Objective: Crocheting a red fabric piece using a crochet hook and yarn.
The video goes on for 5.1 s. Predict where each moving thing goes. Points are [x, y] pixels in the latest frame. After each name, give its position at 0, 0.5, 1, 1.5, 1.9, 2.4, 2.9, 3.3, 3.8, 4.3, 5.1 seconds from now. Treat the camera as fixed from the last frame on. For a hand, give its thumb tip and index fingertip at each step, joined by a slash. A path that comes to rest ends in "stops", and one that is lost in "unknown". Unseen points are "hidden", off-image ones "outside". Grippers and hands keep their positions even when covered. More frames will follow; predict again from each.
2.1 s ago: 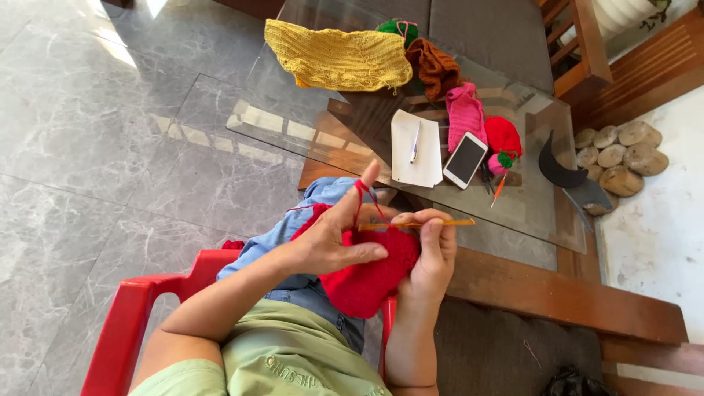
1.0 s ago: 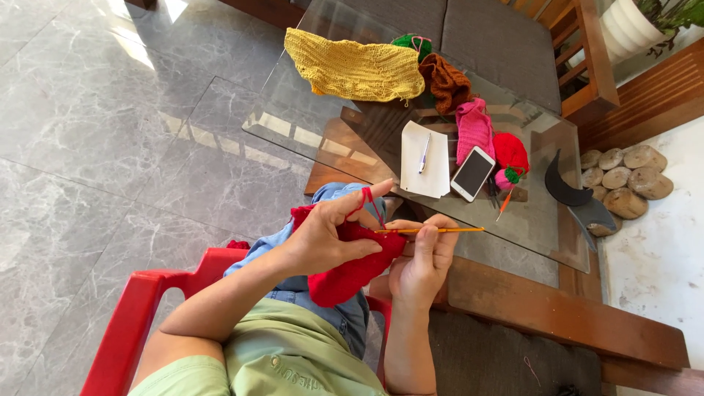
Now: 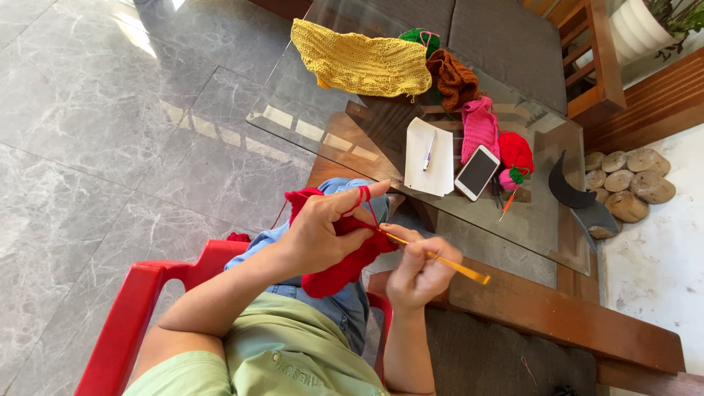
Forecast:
orange crochet hook: [429, 253] [419, 246] [441, 241] [427, 241] [412, 245] [447, 244] [441, 233] [437, 237] [415, 245] [450, 247] [423, 239]
red crocheted fabric piece: [343, 259] [354, 271] [354, 266] [363, 261] [358, 262] [353, 261] [374, 267] [384, 274] [364, 262] [367, 262] [371, 256]
left hand: [373, 234]/[387, 213] [388, 238]/[390, 181] [382, 234]/[396, 190] [400, 237]/[392, 167] [391, 238]/[388, 170] [380, 234]/[393, 187] [381, 225]/[378, 229] [395, 278]/[397, 160] [399, 244]/[388, 166] [391, 242]/[388, 170] [399, 240]/[391, 172]
right hand: [417, 247]/[419, 246] [409, 240]/[412, 241] [444, 240]/[442, 239] [420, 234]/[419, 236] [401, 233]/[396, 236] [448, 241]/[443, 241] [449, 231]/[441, 231] [445, 238]/[436, 233] [404, 241]/[403, 241] [449, 249]/[443, 240] [421, 236]/[416, 234]

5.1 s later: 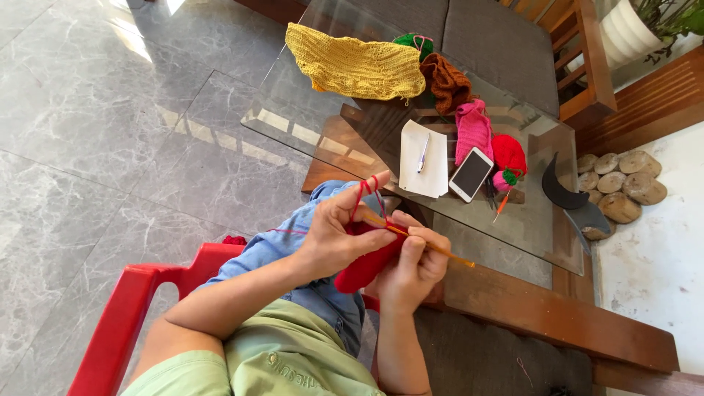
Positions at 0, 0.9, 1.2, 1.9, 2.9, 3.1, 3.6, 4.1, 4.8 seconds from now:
orange crochet hook: [418, 240] [434, 240] [430, 242] [362, 236] [411, 225] [420, 226] [397, 236] [416, 253] [418, 248]
red crocheted fabric piece: [366, 257] [365, 261] [365, 261] [332, 237] [357, 251] [366, 255] [356, 257] [350, 261] [358, 259]
left hand: [394, 242]/[385, 174] [372, 246]/[389, 220] [367, 247]/[380, 235] [351, 216]/[351, 178] [364, 225]/[367, 205] [340, 215]/[315, 237] [379, 232]/[365, 163] [368, 243]/[362, 168] [370, 232]/[370, 174]
right hand: [416, 237]/[410, 235] [442, 241]/[433, 239] [433, 243]/[423, 241] [352, 227]/[347, 221] [405, 219]/[398, 219] [428, 223]/[419, 224] [387, 232]/[390, 230] [415, 249]/[410, 246] [409, 240]/[405, 238]

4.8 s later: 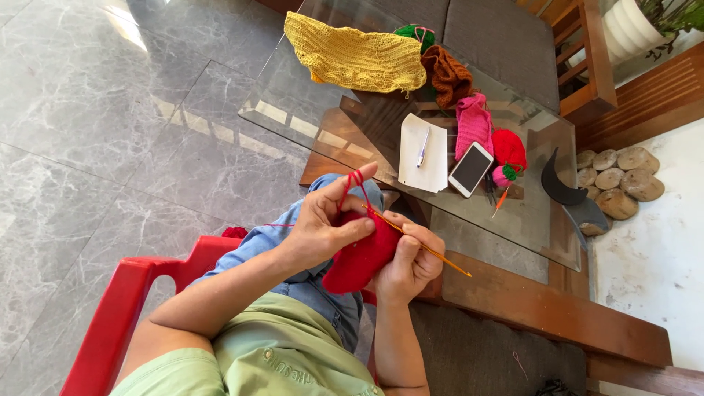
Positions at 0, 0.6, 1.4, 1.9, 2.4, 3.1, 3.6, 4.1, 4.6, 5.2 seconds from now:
orange crochet hook: [421, 243] [397, 236] [437, 253] [416, 230] [434, 236] [436, 230] [433, 243] [396, 249] [443, 262] [400, 243]
red crocheted fabric piece: [361, 254] [366, 241] [332, 262] [363, 253] [384, 267] [375, 260] [370, 254] [363, 238] [374, 261] [373, 239]
left hand: [373, 226]/[374, 167] [390, 224]/[386, 167] [359, 237]/[388, 197] [393, 239]/[396, 186] [353, 217]/[386, 167] [385, 254]/[373, 154] [370, 243]/[369, 156] [380, 233]/[366, 155] [374, 240]/[375, 155] [389, 230]/[378, 156]
right hand: [413, 235]/[408, 233] [392, 227]/[389, 230] [443, 255]/[429, 248] [420, 229]/[411, 228] [445, 236]/[432, 235] [449, 232]/[437, 228] [435, 240]/[425, 238] [385, 237]/[386, 235] [441, 254]/[432, 254] [391, 233]/[393, 233]

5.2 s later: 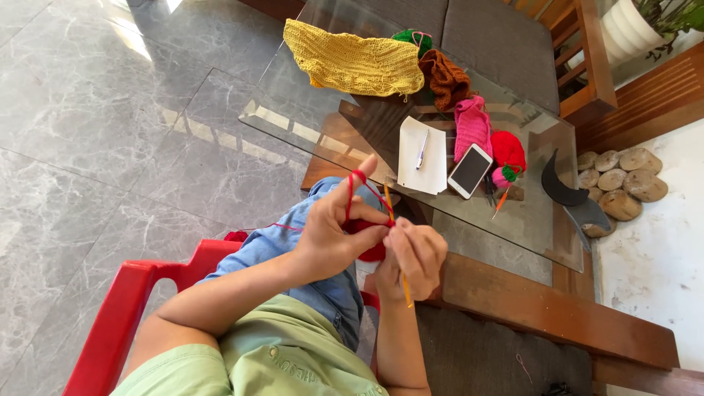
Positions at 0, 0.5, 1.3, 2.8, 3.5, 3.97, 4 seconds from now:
orange crochet hook: [397, 244] [436, 263] [395, 244] [413, 260] [443, 239] [402, 270] [399, 268]
red crocheted fabric piece: [370, 240] [358, 254] [358, 257] [378, 244] [373, 260] [363, 237] [363, 238]
left hand: [386, 231]/[373, 158] [376, 238]/[375, 161] [389, 237]/[384, 166] [384, 240]/[385, 176] [375, 242]/[386, 188] [375, 223]/[381, 183] [375, 222]/[380, 171]
right hand: [388, 234]/[390, 235] [432, 258]/[426, 254] [387, 241]/[386, 242] [408, 254]/[410, 245] [448, 240]/[436, 237] [390, 249]/[397, 247] [384, 246]/[392, 245]

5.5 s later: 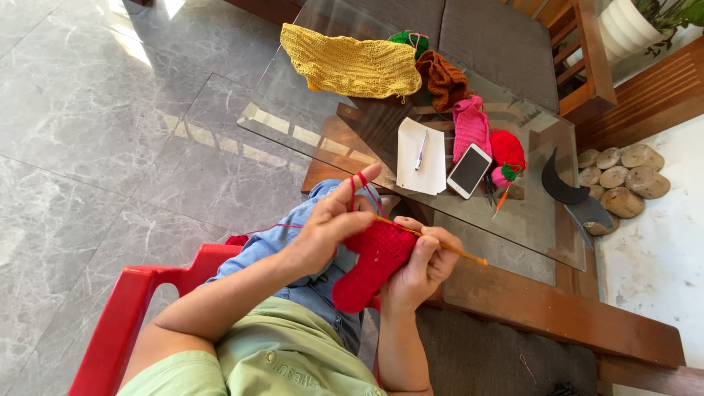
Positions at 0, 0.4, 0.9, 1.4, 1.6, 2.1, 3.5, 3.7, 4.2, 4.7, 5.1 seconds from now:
orange crochet hook: [429, 239] [395, 226] [432, 253] [418, 232] [428, 225] [424, 242] [438, 250] [430, 241] [433, 244] [434, 232] [435, 237]
red crocheted fabric piece: [372, 260] [355, 253] [341, 260] [361, 266] [369, 259] [365, 260] [327, 275] [349, 261] [378, 253] [371, 262] [366, 263]
left hand: [368, 216]/[379, 165] [384, 228]/[370, 161] [365, 227]/[375, 178] [384, 239]/[391, 217] [374, 240]/[387, 204] [386, 245]/[372, 157] [363, 241]/[386, 197] [381, 243]/[387, 190] [371, 226]/[378, 178] [381, 243]/[390, 193] [370, 239]/[384, 207]
right hand: [432, 237]/[426, 234] [389, 225]/[390, 224] [430, 248]/[426, 248] [417, 224]/[411, 229] [439, 224]/[429, 225] [430, 247]/[424, 240] [445, 254]/[434, 249] [435, 245]/[427, 238] [430, 235]/[426, 236] [443, 232]/[434, 228] [447, 238]/[439, 235]

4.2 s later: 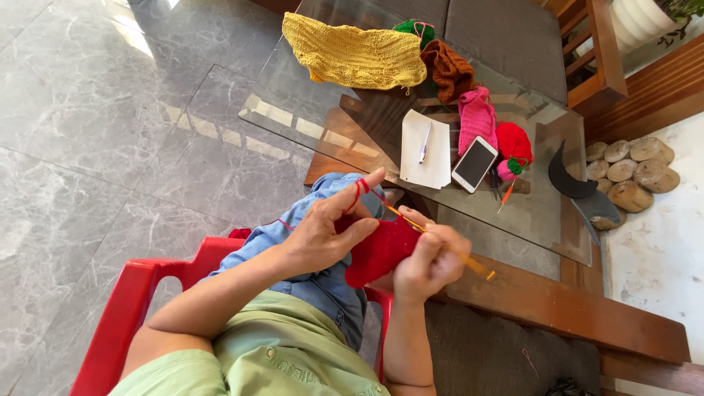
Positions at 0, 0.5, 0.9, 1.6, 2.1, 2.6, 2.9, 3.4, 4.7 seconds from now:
orange crochet hook: [437, 241] [438, 228] [439, 233] [424, 275] [432, 261] [421, 233] [433, 229] [432, 249] [415, 237]
red crocheted fabric piece: [381, 249] [374, 258] [369, 259] [362, 235] [365, 248] [370, 265] [384, 260] [369, 266] [361, 270]
left hand: [374, 222]/[381, 173] [384, 239]/[394, 188] [373, 235]/[388, 203] [375, 221]/[387, 183] [373, 227]/[380, 176] [383, 229]/[395, 194] [373, 230]/[378, 221] [398, 235]/[394, 167] [388, 241]/[391, 189]
right hand: [434, 232]/[430, 232] [447, 229]/[438, 225] [451, 234]/[443, 231] [419, 247]/[400, 242] [429, 249]/[424, 251] [420, 228]/[417, 231] [440, 226]/[434, 226] [432, 246]/[431, 246] [415, 232]/[413, 233]

